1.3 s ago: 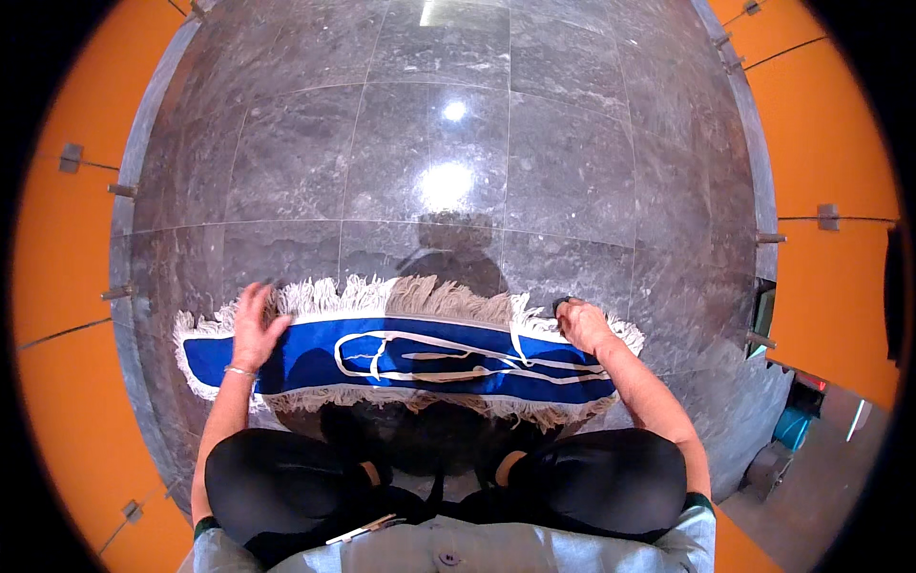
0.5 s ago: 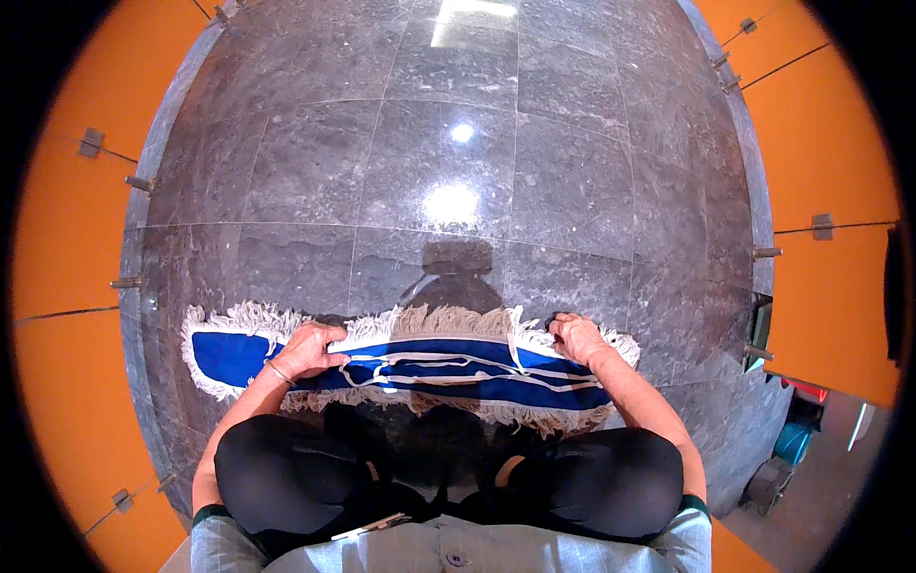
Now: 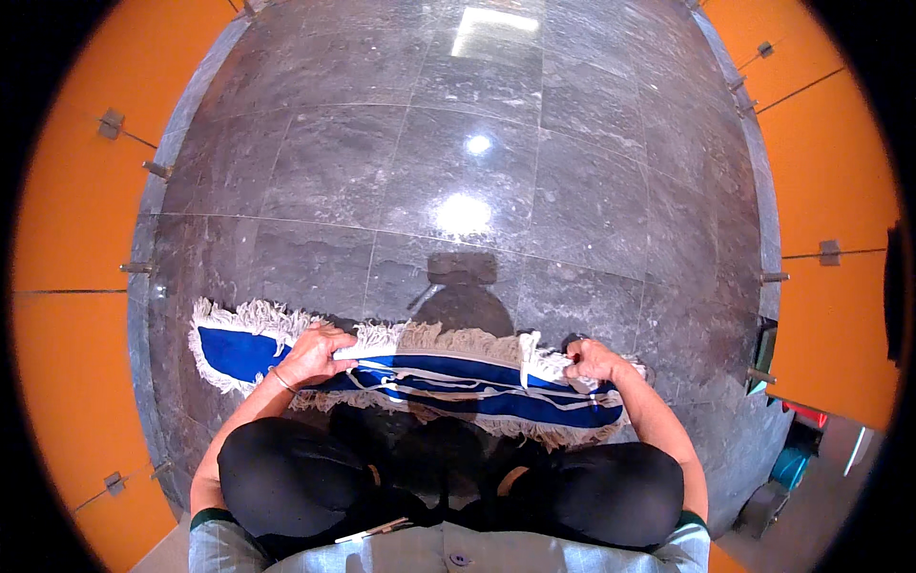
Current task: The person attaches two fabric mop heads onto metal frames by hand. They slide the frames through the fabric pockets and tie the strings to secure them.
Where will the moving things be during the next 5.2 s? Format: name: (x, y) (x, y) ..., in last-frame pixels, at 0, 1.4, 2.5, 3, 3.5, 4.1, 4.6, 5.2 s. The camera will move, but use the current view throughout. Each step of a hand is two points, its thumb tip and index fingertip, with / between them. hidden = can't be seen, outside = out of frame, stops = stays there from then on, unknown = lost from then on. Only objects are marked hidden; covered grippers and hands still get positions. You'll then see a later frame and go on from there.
blue fabric mop head with white fringe: (418, 380) (412, 265) (383, 270) (369, 296) (413, 302) (423, 308) (413, 307) (399, 301)
black wire mop frame: hidden (659, 217) (656, 244) (656, 244) (656, 244) (654, 245) (658, 251) (670, 342)
left hand: (357, 365)/(354, 346) (323, 245)/(313, 208) (215, 299)/(200, 294) (248, 266)/(238, 249) (384, 312)/(392, 287) (403, 341)/(414, 316) (353, 317)/(354, 291) (343, 289)/(360, 252)
right hand: (568, 374)/(572, 359) (703, 340)/(706, 350) (594, 331)/(593, 321) (546, 373)/(537, 352) (533, 294)/(514, 272) (647, 269)/(661, 258) (659, 260)/(656, 264) (690, 352)/(684, 355)

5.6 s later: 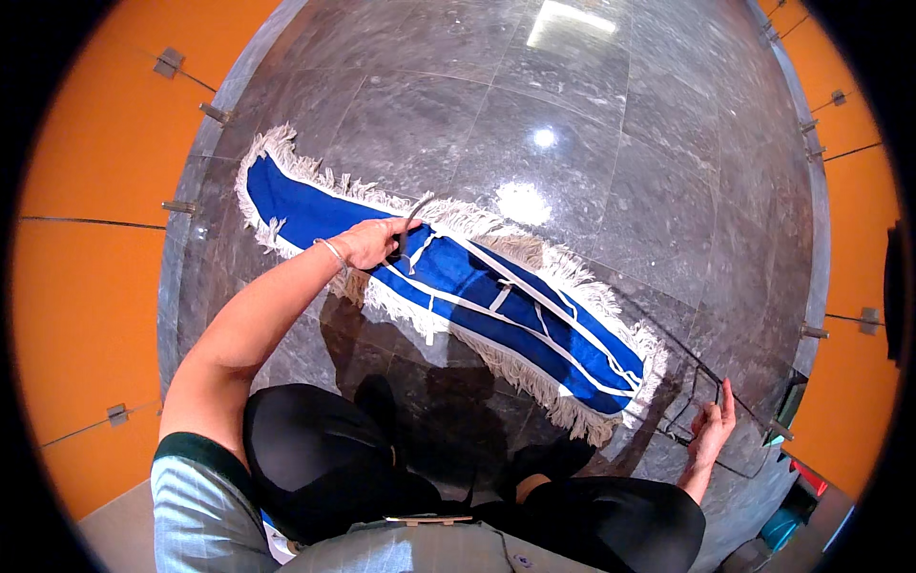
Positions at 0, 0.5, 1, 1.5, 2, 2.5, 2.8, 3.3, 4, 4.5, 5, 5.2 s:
blue fabric mop head with white fringe: (447, 275) (441, 276) (440, 273) (443, 274) (441, 281) (434, 270) (413, 272) (426, 280) (438, 289) (455, 301) (462, 299) (465, 299)
black wire mop frame: (697, 404) (674, 393) (680, 366) (696, 321) (581, 341) (454, 299) (452, 302) (468, 310) (392, 264) (381, 277) stops
left hand: (391, 249)/(420, 222) (376, 263)/(414, 222) (382, 281)/(400, 255) (377, 304)/(382, 286) (382, 295)/(384, 292) (388, 293)/(390, 288) (385, 257)/(385, 244) (292, 234)/(302, 248) (287, 255)/(292, 265) (455, 234)/(463, 219) (556, 316)/(556, 313) (555, 319)/(556, 317)
right hand: (710, 405)/(726, 379) (689, 396)/(706, 372) (695, 364)/(712, 345) (718, 318)/(728, 299) (582, 346)/(598, 327) (483, 336)/(488, 282) (645, 336)/(661, 315) (684, 390)/(677, 398) (677, 347)/(671, 346) (628, 386)/(622, 387) stops

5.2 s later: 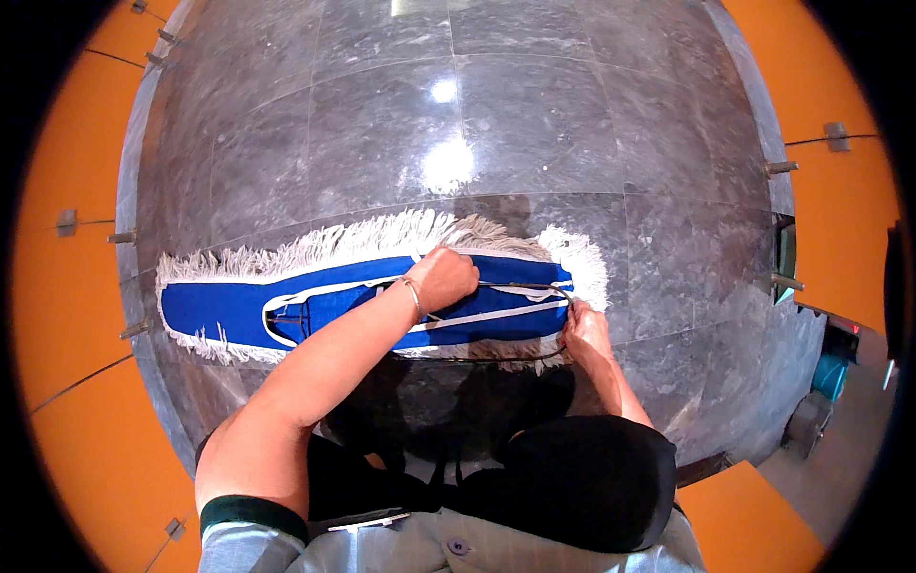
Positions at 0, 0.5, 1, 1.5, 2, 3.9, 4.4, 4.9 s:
blue fabric mop head with white fringe: (365, 301) (365, 296) (370, 293) (376, 298) (375, 301) (378, 291) stops
left hand: (456, 278)/(458, 275) (471, 269)/(471, 260) (516, 248)/(507, 245) (524, 312)/(524, 280) (522, 323)/(529, 306) (517, 328)/(514, 335) (511, 320)/(505, 322) (513, 322)/(508, 323)
right hand: (571, 312)/(569, 314) (568, 277)/(567, 288) (542, 265)/(551, 252) (577, 267)/(580, 253) (583, 285)/(585, 274) (540, 348)/(531, 314) (586, 353)/(578, 333) (541, 357)/(533, 321)

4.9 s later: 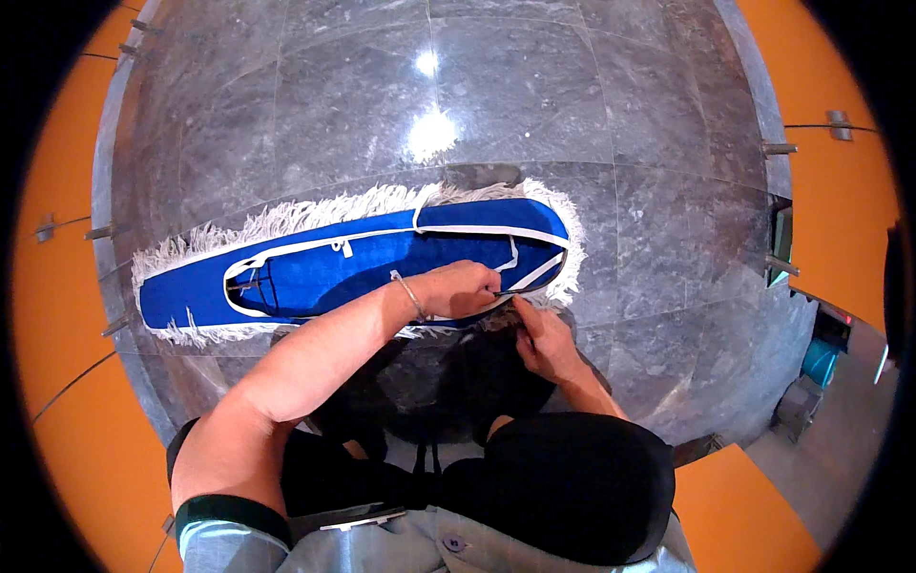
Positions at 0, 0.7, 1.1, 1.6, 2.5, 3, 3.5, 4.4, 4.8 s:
left hand: (493, 300)/(488, 301) (491, 297)/(510, 283) (487, 298)/(497, 296) (467, 305)/(466, 295) (514, 269)/(513, 263) (503, 254)/(515, 252) (497, 244)/(494, 237) (521, 290)/(513, 291) (526, 298)/(536, 296)
right hand: (524, 337)/(515, 299) (514, 323)/(509, 283) (537, 315)/(536, 299) (534, 307)/(533, 290) (490, 323)/(495, 324) (528, 297)/(520, 294) (516, 305)/(507, 301) (541, 268)/(538, 257) (523, 280)/(516, 269)

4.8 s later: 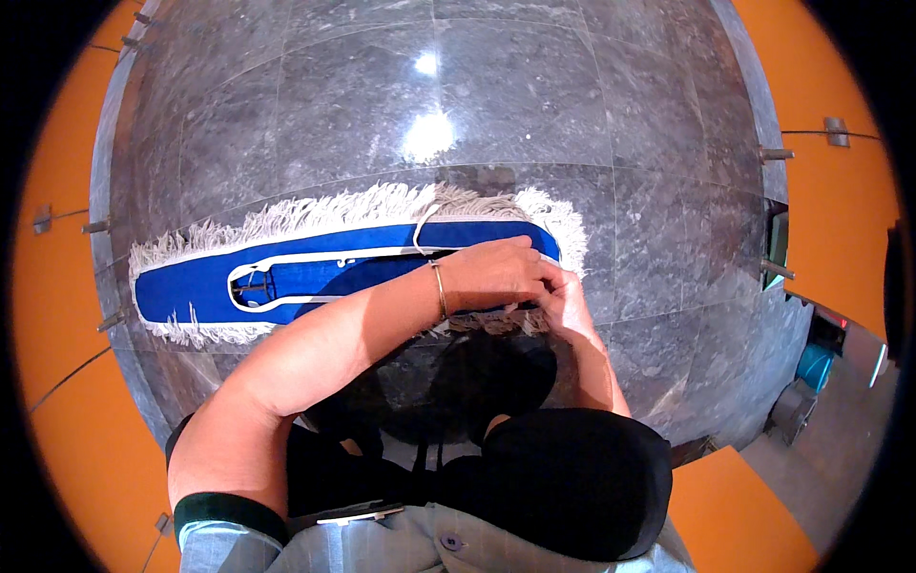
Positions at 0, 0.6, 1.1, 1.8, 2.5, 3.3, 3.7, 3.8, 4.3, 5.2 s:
left hand: (526, 298)/(537, 296) (480, 260)/(474, 258) (532, 280)/(526, 273) (519, 261)/(517, 265) (508, 280)/(521, 273) (501, 275)/(515, 272) (513, 274)/(526, 272) (517, 271)/(529, 267) (506, 270)/(524, 259) (444, 229)/(410, 234)
right hand: (523, 281)/(516, 270) (549, 289)/(549, 292) (542, 283)/(545, 287) (536, 293)/(537, 294) (534, 284)/(532, 288) (508, 310)/(510, 307) (530, 267)/(526, 259) (525, 264)/(521, 255) (522, 266)/(521, 268) (462, 288)/(461, 277)

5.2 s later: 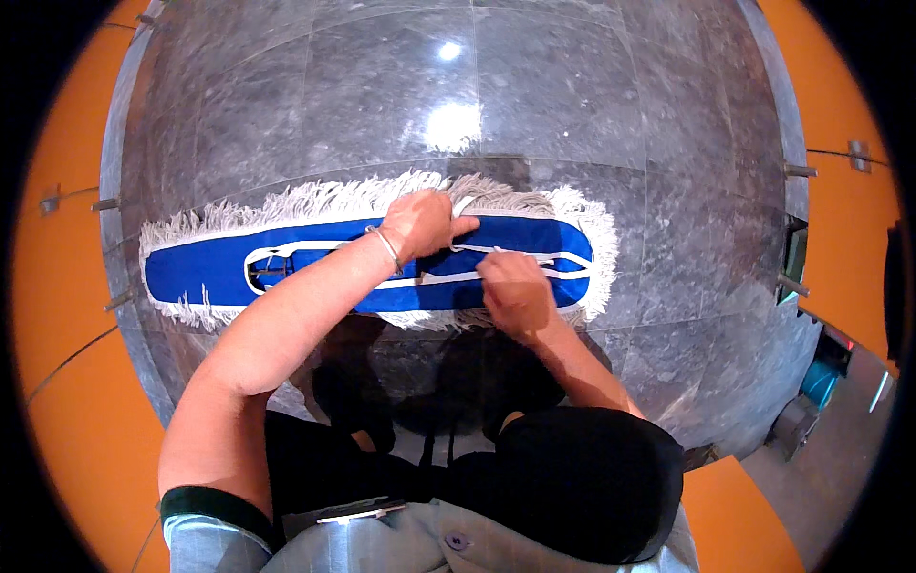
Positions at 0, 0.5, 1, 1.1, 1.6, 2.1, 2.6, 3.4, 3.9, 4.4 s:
left hand: (474, 222)/(438, 225) (488, 227)/(475, 227) (488, 241)/(482, 237) (484, 251)/(484, 244) (459, 309)/(473, 293) (477, 250)/(482, 252) (473, 282)/(468, 276) (456, 281)/(468, 275) (415, 250)/(406, 252) (468, 280)/(463, 269)
right hand: (490, 284)/(490, 272) (439, 316)/(445, 306) (466, 317)/(455, 305) (472, 313)/(464, 301) (499, 260)/(491, 248) (475, 303)/(487, 302) (487, 262)/(481, 264) (470, 274)/(458, 256) (503, 288)/(502, 286) (482, 271)/(480, 272)

